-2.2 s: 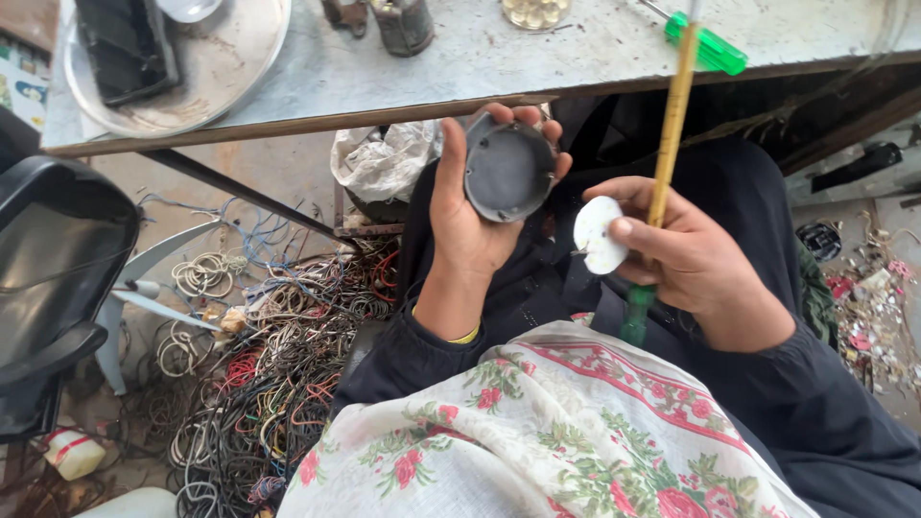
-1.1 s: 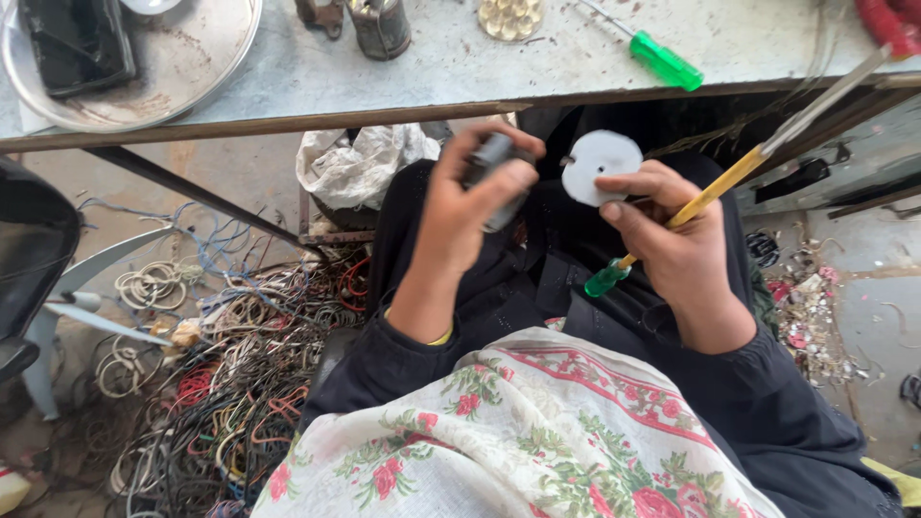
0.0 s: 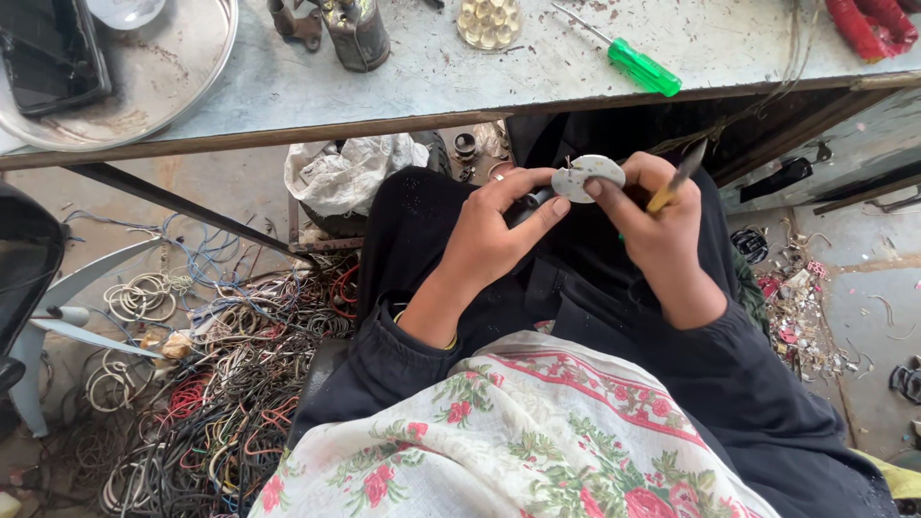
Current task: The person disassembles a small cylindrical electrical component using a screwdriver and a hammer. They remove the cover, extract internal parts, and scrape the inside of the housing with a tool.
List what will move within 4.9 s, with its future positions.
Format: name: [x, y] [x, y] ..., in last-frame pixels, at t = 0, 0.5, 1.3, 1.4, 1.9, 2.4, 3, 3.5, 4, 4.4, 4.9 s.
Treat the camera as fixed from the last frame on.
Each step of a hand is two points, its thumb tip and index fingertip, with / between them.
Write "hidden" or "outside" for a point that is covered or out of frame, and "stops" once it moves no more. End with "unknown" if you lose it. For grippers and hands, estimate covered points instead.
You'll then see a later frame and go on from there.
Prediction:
round dark grey housing: [530, 203] [543, 215] [442, 175] [431, 169] [350, 178] [273, 181] [295, 178] [307, 190] [309, 194] [472, 200] [521, 211]
white LED disc: [589, 178] [600, 175] [551, 54] [559, 55] stops
long yellow-shafted screwdriver: [672, 187] [677, 161] [639, 81] [633, 99] [486, 209] [502, 229] [479, 243] [526, 270] [525, 274] [605, 152] [508, 205]
left hand: [564, 207]/[559, 176] [573, 222]/[574, 195] [412, 136]/[434, 109] [381, 131]/[412, 101] [246, 171]/[321, 142] [165, 201]/[211, 133] [189, 174]/[251, 140] [195, 190]/[267, 158] [213, 203]/[283, 165] [417, 186]/[452, 156] [492, 196]/[503, 167]
right hand: [592, 182]/[606, 190] [611, 173]/[607, 174] [594, 67]/[591, 34] [596, 81]/[583, 52] [522, 295]/[499, 249] [551, 287]/[545, 242] [552, 288]/[533, 240] [593, 321]/[559, 263] [587, 323]/[562, 282] [541, 266]/[550, 243] [534, 262]/[537, 248]

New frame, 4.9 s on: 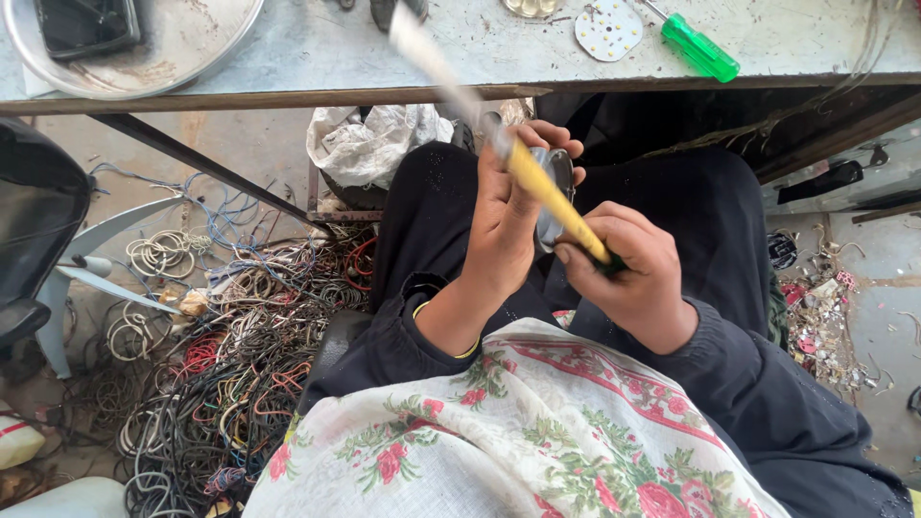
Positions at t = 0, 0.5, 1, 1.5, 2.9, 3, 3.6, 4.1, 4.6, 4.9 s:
round dark grey housing: [554, 194] [550, 191] [544, 186] [530, 179] [577, 206] [576, 200] [599, 214] [580, 196] [376, 134] [365, 135]
long yellow-shafted screwdriver: [540, 187] [539, 186] [517, 232] outside [636, 157] [640, 165] [752, 122] [695, 158] [481, 210] [469, 210]
left hand: [526, 176]/[538, 146] [522, 166]/[538, 141] [513, 148]/[530, 128] [489, 134]/[515, 120] [571, 192]/[569, 144] [562, 180]/[565, 136] [632, 252]/[618, 184] [573, 195]/[586, 147] [292, 132]/[341, 83] [283, 140]/[327, 82]
right hand: [561, 249]/[566, 235] [562, 246]/[566, 231] [574, 247]/[571, 227] outside [609, 204]/[621, 195] [612, 206]/[622, 192] [641, 198]/[644, 192] [628, 206]/[653, 172] [584, 260]/[565, 199] [575, 260]/[556, 202]

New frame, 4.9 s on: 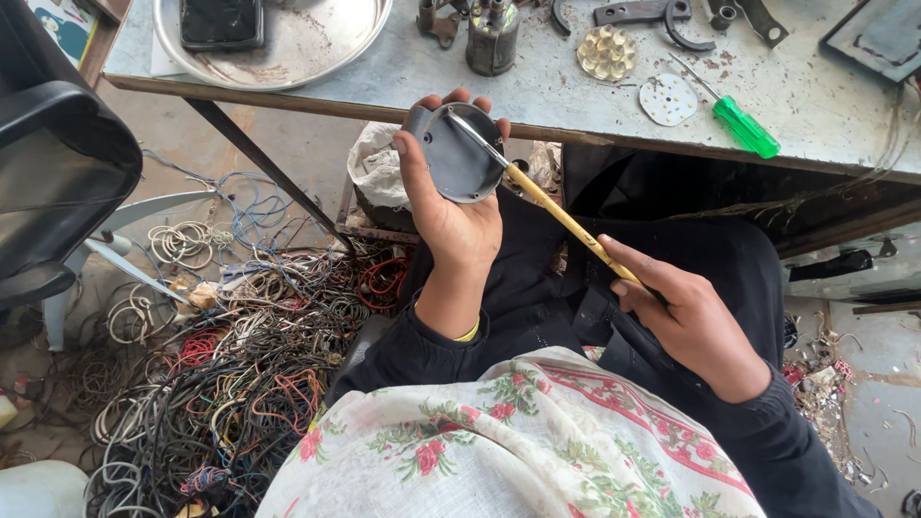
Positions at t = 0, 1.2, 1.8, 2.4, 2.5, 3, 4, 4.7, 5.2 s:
round dark grey housing: [460, 151] [449, 161] [497, 159] [548, 182] [545, 178] [561, 186] [590, 224] [596, 225] [633, 262]
long yellow-shafted screwdriver: [567, 220] [552, 221] [621, 197] [678, 34] [691, 49] stops
small bright green screwdriver: [728, 111] [728, 111] [728, 111] [728, 111] [728, 111] [732, 157] [674, 272] [705, 248] [768, 242]
left hand: [394, 143]/[436, 103] [378, 150]/[424, 118] [449, 133]/[491, 122] [505, 140]/[542, 134] [503, 138]/[540, 130] [519, 147]/[561, 138] [581, 230]/[606, 203] [597, 221]/[612, 199] [650, 230]/[675, 222]
right hand: [616, 294]/[606, 239] [600, 283]/[595, 239] [637, 255]/[645, 215] [714, 64]/[719, 50] [715, 83]/[731, 67] [740, 184]/[740, 169] [696, 299]/[672, 252] [705, 270]/[700, 234] [773, 244]/[749, 234]

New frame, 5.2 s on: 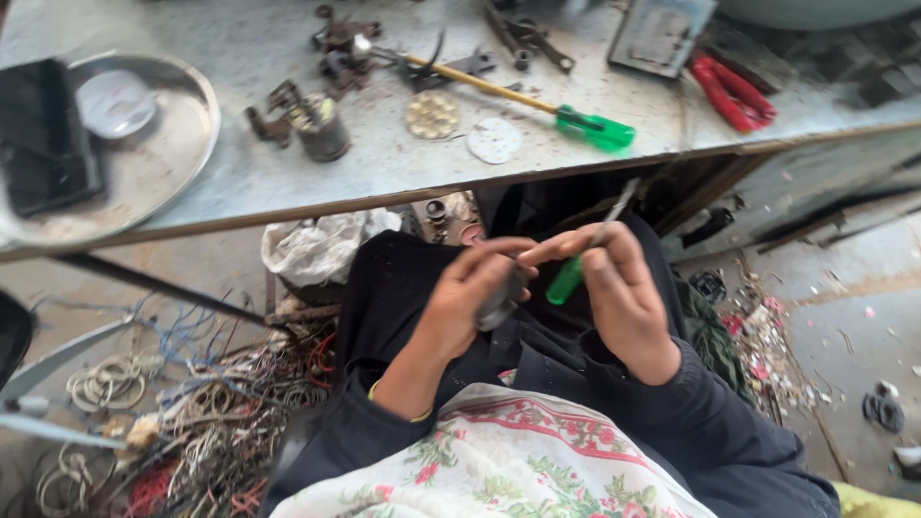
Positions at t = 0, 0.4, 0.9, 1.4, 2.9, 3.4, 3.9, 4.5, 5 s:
round dark grey housing: [501, 294] [515, 304] [515, 318] [524, 335] [436, 288] [422, 257] [424, 255] [428, 252] [424, 242]
small bright green screwdriver: [587, 252] [577, 254] [595, 268] [600, 275] [453, 219] [440, 199] [441, 200] [415, 186] [387, 155]
left hand: [502, 262]/[527, 247] [548, 305]/[559, 293] [544, 317]/[564, 310] [548, 324]/[572, 318] [446, 261]/[467, 254] [436, 238]/[454, 236] [434, 236]/[451, 236] [405, 207]/[443, 221] [385, 190]/[433, 181]
right hand: [591, 252]/[571, 248] [592, 243]/[567, 244] [628, 248]/[609, 254] [633, 252]/[616, 254] outside outside outside outside outside

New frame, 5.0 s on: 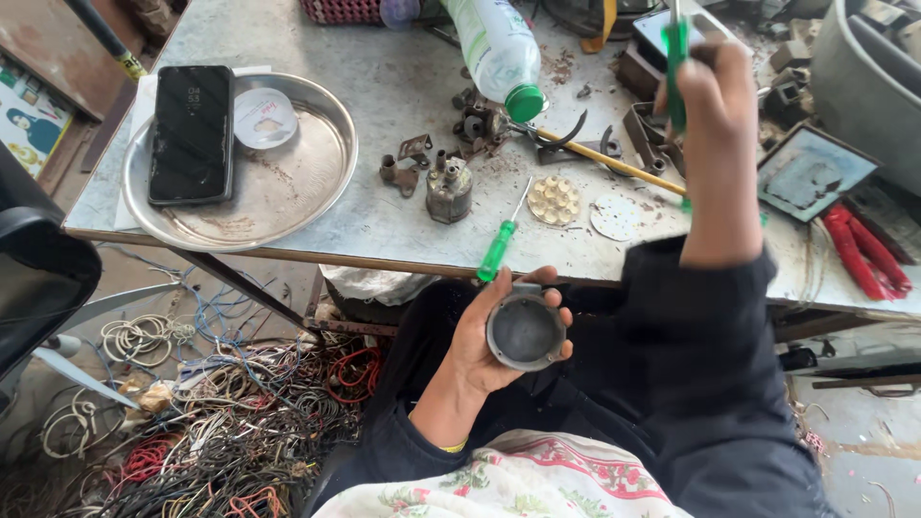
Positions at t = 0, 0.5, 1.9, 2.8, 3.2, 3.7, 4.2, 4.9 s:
round dark grey housing: [524, 331] [529, 345] [545, 370] [548, 372] [553, 369] [551, 362] [545, 368] [542, 373]
dark green-handled screwdriver: [676, 50] [687, 395] [675, 437] [670, 441] [662, 441] [663, 433] [648, 433] [675, 438]
left hand: [497, 268]/[549, 274] [485, 300]/[532, 289] [512, 343]/[542, 314] [548, 379]/[552, 358] [544, 368]/[552, 357] [545, 359]/[553, 351] [539, 360]/[548, 349] [541, 361]/[547, 346]
right hand: [686, 78]/[681, 58] [709, 421]/[690, 366] [693, 457]/[661, 401] [693, 447]/[651, 408] [671, 458]/[645, 410] [654, 440]/[648, 406] [648, 440]/[629, 408] [655, 443]/[657, 397]

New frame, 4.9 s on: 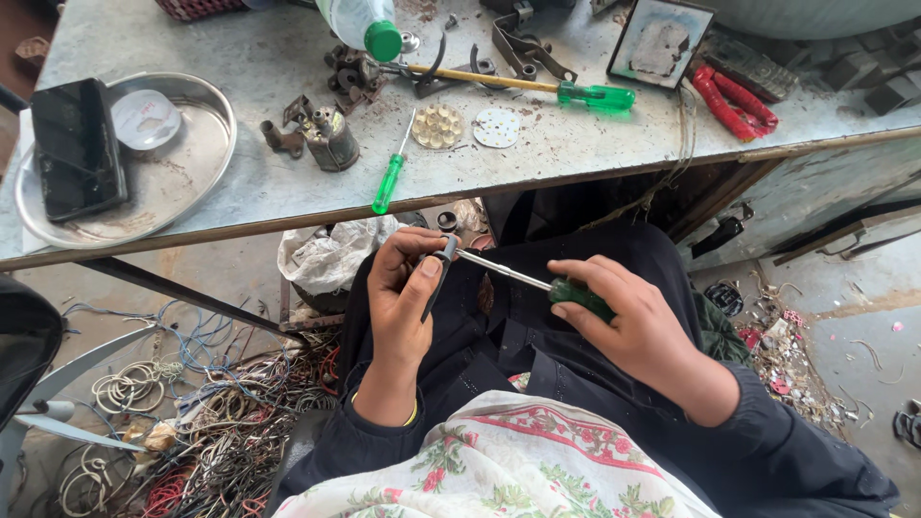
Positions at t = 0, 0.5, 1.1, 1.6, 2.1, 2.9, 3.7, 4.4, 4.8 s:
round dark grey housing: [437, 273] [436, 258] [407, 262] [416, 264] [426, 280] [425, 271] [518, 278] [527, 299] [525, 293]
dark green-handled screwdriver: [540, 283] [550, 278] [534, 328] [532, 325] [510, 331] [512, 297] [549, 316] [527, 373] [543, 348]
left hand: [432, 261]/[437, 249] [427, 271]/[426, 210] [369, 259]/[404, 216] [389, 263]/[415, 230] [399, 271]/[428, 247] [387, 256]/[418, 232] [490, 266]/[515, 241] [497, 276]/[536, 256] [492, 272]/[531, 252]
right hand: [560, 312]/[551, 270] [567, 311]/[554, 271] [557, 347]/[530, 321] [553, 341]/[527, 323] [533, 352]/[509, 323] [542, 323]/[522, 291] [536, 330]/[540, 312] [536, 355]/[531, 336] [541, 350]/[537, 328]

